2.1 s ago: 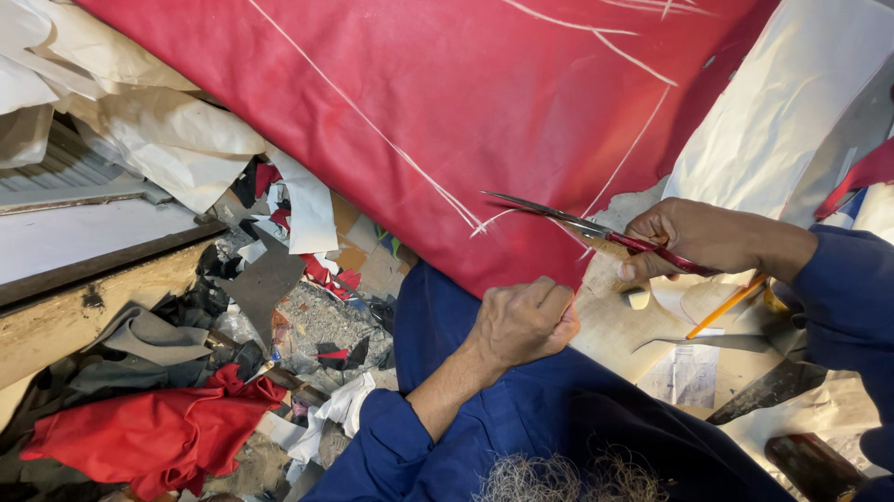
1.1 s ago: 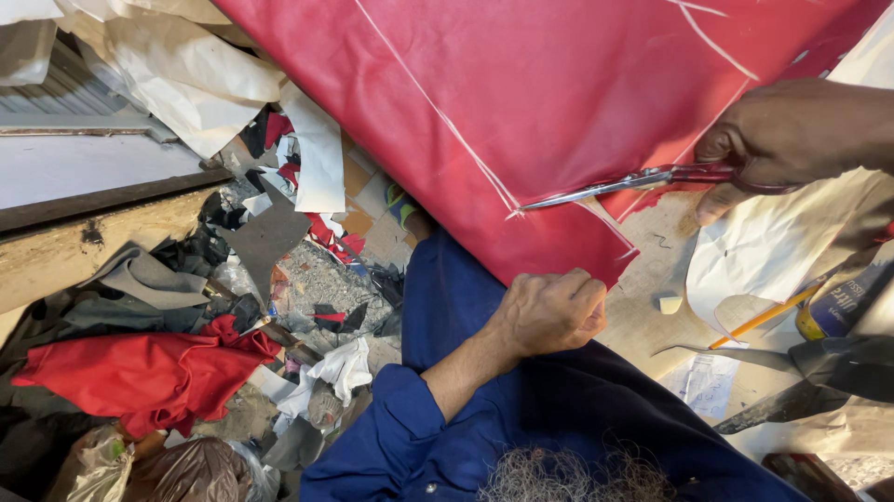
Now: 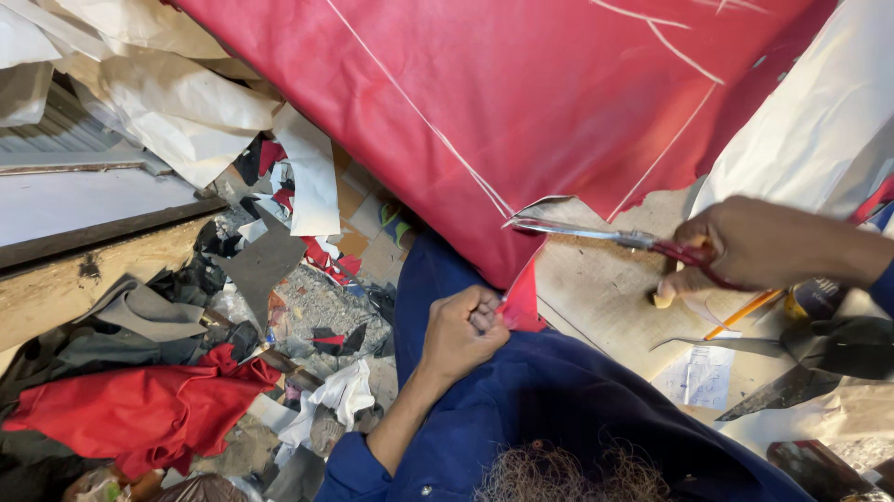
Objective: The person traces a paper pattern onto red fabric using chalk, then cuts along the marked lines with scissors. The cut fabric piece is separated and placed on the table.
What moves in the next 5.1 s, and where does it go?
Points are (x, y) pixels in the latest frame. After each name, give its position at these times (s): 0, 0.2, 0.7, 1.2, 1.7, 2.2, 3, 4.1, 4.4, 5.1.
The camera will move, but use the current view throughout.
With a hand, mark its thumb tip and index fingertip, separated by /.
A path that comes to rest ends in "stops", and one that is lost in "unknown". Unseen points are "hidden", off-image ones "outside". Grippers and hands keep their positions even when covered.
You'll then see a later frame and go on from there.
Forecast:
red-handled scissors: (631, 240) (605, 280) (563, 257) (563, 262) (535, 231) (507, 201) (476, 168) (420, 92) (423, 96) (363, 23)
chalk-marked red fabric sheet: (510, 91) (499, 72) (508, 74) (513, 75) (507, 74) (512, 72) (520, 54) outside outside outside
left hand: (505, 317)/(494, 311) (493, 329)/(492, 325) (495, 337)/(496, 328) (486, 338)/(486, 330) (485, 347)/(486, 335) (484, 348)/(480, 338) (413, 341)/(414, 332) (289, 301)/(293, 294) (276, 300)/(272, 300) (254, 304)/(237, 310)
right hand: (667, 292)/(702, 280) (617, 324)/(651, 335) (574, 298)/(592, 317) (568, 302)/(593, 320) (537, 270)/(556, 293) (509, 242)/(536, 262) (469, 206)/(501, 232) (410, 136)/(453, 167) (407, 136)/(448, 164) (352, 69)/(404, 105)

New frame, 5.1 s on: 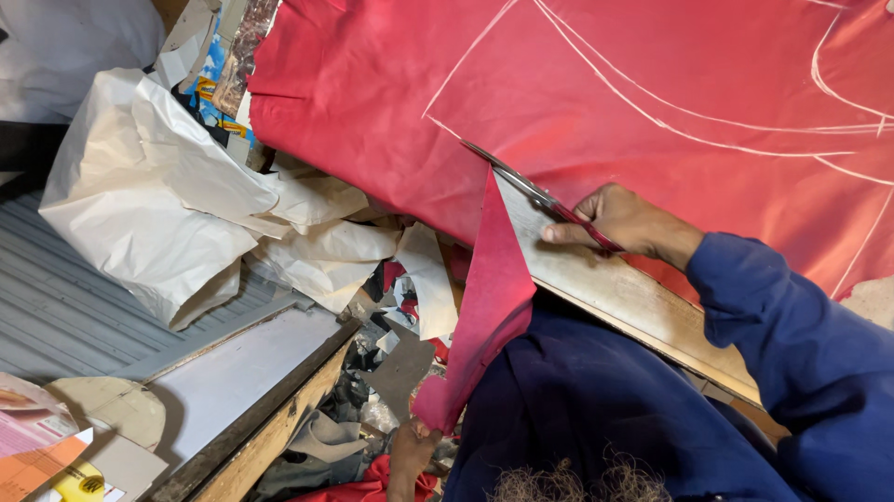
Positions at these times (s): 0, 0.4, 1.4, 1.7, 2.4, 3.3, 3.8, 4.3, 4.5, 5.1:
red-handled scissors: (548, 204) (537, 193) (504, 181) (491, 266) (436, 222) (426, 187) (447, 152) (466, 129) (468, 125) (479, 126)
chalk-marked red fabric sheet: (608, 112) (619, 112) (644, 108) (626, 85) (588, 108) (585, 91) (593, 89) (595, 84) (600, 78) (620, 111)
left hand: (442, 426)/(430, 434) (431, 427)/(421, 433) outside outside (394, 185)/(414, 157) (388, 172)/(414, 151) (381, 171)/(408, 149) (381, 172)/(406, 142) stops
right hand: (548, 240)/(589, 254) (532, 230)/(573, 244) (494, 234)/(536, 226) (464, 292)/(484, 324) (409, 244)/(394, 271) (398, 198)/(372, 219) (418, 158)/(396, 188) (441, 129)/(416, 163) (443, 124)/(419, 165) (452, 141)/(434, 174)

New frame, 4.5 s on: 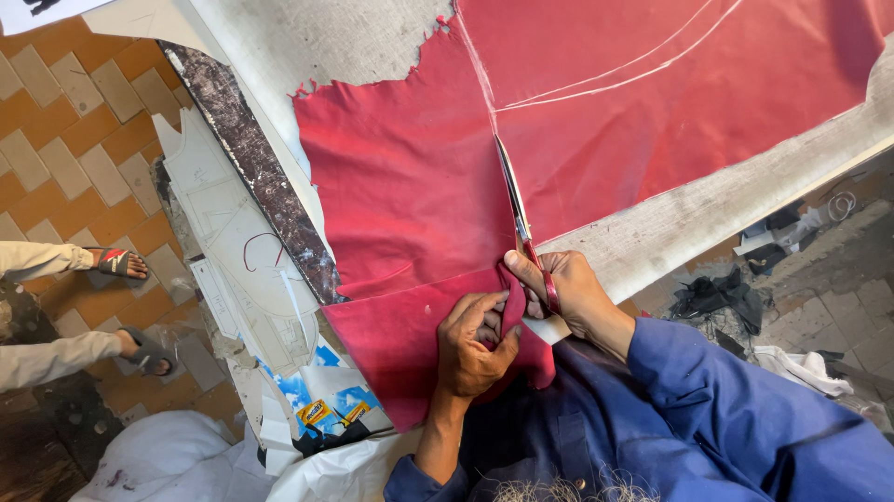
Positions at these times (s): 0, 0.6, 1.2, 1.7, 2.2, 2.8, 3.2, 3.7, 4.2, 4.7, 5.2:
red-handled scissors: (522, 230) (526, 222) outside (891, 101) (882, 107) (889, 94) (860, 66) (855, 12) outside outside outside
chalk-marked red fabric sheet: (559, 105) (581, 101) (605, 60) stops
left hand: (517, 328)/(506, 291) (509, 326)/(498, 291) (724, 161)/(703, 97) (826, 64)/(828, 31) (847, 59)/(842, 57) (845, 65)/(843, 59) (855, 59)/(856, 51) (869, 50)/(858, 50) (863, 46)/(862, 33) (852, 55)/(846, 42) (840, 67)/(835, 56)
right hand: (509, 250)/(528, 290) (527, 251)/(539, 282) outside outside outside outside (869, 105)/outside (867, 40)/(870, 69) outside outside outside

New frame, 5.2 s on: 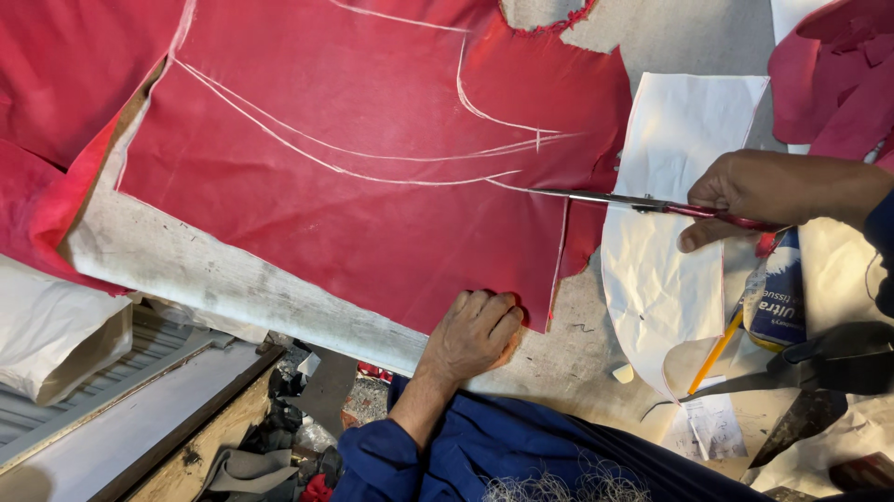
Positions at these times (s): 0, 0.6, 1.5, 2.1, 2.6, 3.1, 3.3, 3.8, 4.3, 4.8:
red-handled scissors: (650, 205) (600, 212) (593, 215) (578, 159) (567, 167) (538, 182) (503, 187) (480, 197) (446, 198) (430, 201)
left hand: (520, 324)/(518, 313) (519, 324)/(517, 314) (523, 320)/(520, 311) (518, 325)/(518, 315) (519, 322)/(518, 315) (521, 325)/(518, 316) (520, 327)/(519, 317) (521, 324)/(520, 319) (522, 323)/(521, 318) (470, 328)/(473, 310)
right hand: (677, 255)/(728, 244) (613, 257)/(682, 253) (605, 258)/(667, 264) (613, 192)/(644, 172) (600, 206)/(642, 181) (567, 223)/(620, 204) (532, 232)/(589, 212) (498, 241)/(555, 230) (458, 243)/(517, 233) (439, 248)/(495, 243)

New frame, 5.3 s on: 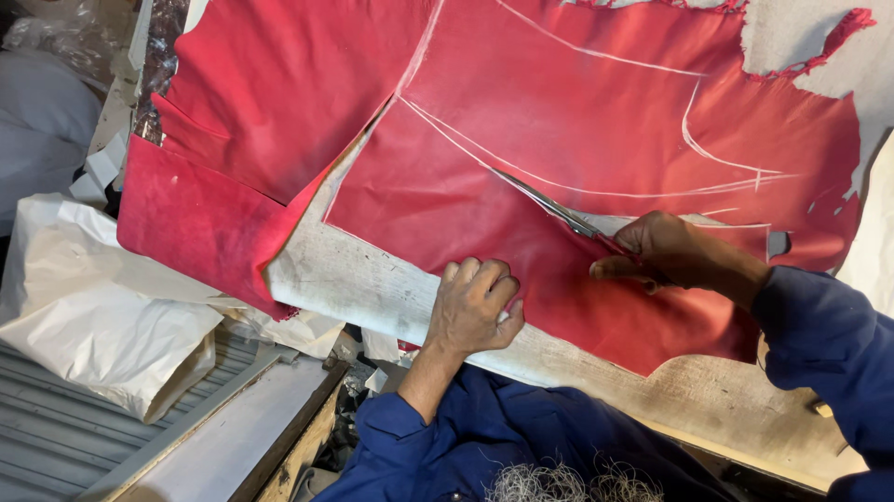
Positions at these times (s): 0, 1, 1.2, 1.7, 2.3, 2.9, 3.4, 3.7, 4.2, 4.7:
red-handled scissors: (584, 227) (525, 195) (518, 186) (484, 157) (477, 158) (453, 198) (421, 180) (397, 169) (399, 154) (428, 107)
chalk-marked red fabric sheet: (538, 167) (538, 167) (538, 167) (538, 167) (538, 167) (538, 90) (588, 127) stops
left hand: (518, 302)/(513, 289) (530, 316)/(519, 295) (531, 315)/(519, 294) (530, 314)/(519, 291) (379, 162)/(366, 138) (393, 110)/(385, 61) outside outside (389, 3)/outside outside
right hand: (595, 275)/(648, 274) (523, 234)/(567, 245) (518, 230)/(570, 242) (483, 207)/(544, 210) (460, 199)/(510, 210) (464, 211)/(450, 247) (421, 205)/(392, 233) (385, 190)/(360, 221) (377, 171)/(355, 205) (408, 116)/(393, 157)

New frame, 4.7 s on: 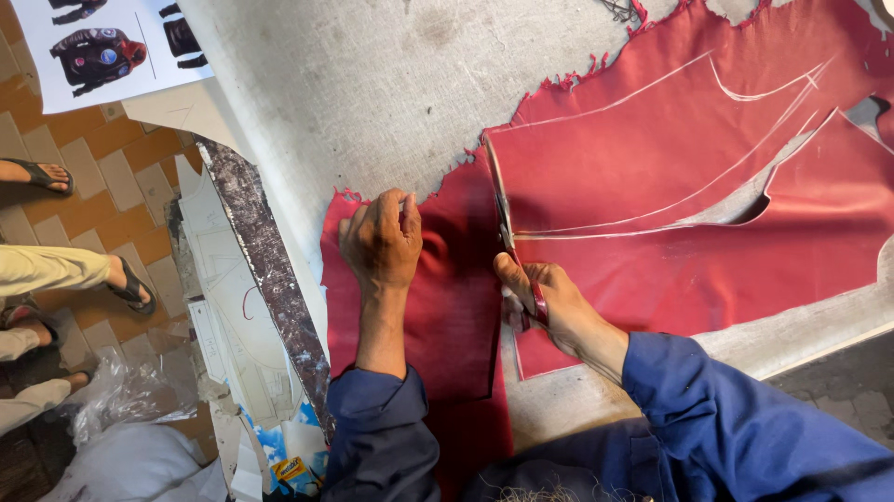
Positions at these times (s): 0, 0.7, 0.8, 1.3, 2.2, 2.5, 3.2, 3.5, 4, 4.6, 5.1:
red-handled scissors: (508, 240) (588, 266) (666, 283) (868, 293) (803, 97) (790, 65) (835, 3) outside (843, 19) (776, 132) outside
chalk-marked red fabric sheet: (629, 160) (643, 126) (643, 126) (643, 126) (639, 124) (633, 120) (631, 120) (652, 107) (716, 100) (651, 187) (703, 190)
cut red fabric panel: (726, 268) (726, 268) (726, 268) (769, 212) outside outside outside outside hidden hidden hidden
left hand: (411, 193)/(400, 200) (406, 199)/(399, 193) (441, 202)/(437, 191) (751, 175)/(741, 160) (603, 222)/(611, 202) (612, 221)/(618, 207) (481, 137)/(450, 139) (478, 129)/(451, 122) (692, 319)/(683, 315) (753, 283)/(758, 291) (798, 295)/(792, 298)
right hand: (503, 258)/(511, 295) (596, 328)/(603, 330) (656, 334)/(664, 345) (846, 324)/(826, 344) (813, 146)/(859, 112) (816, 109)/(843, 84) (820, 66)/(851, 63) (868, 10)/outside unknown

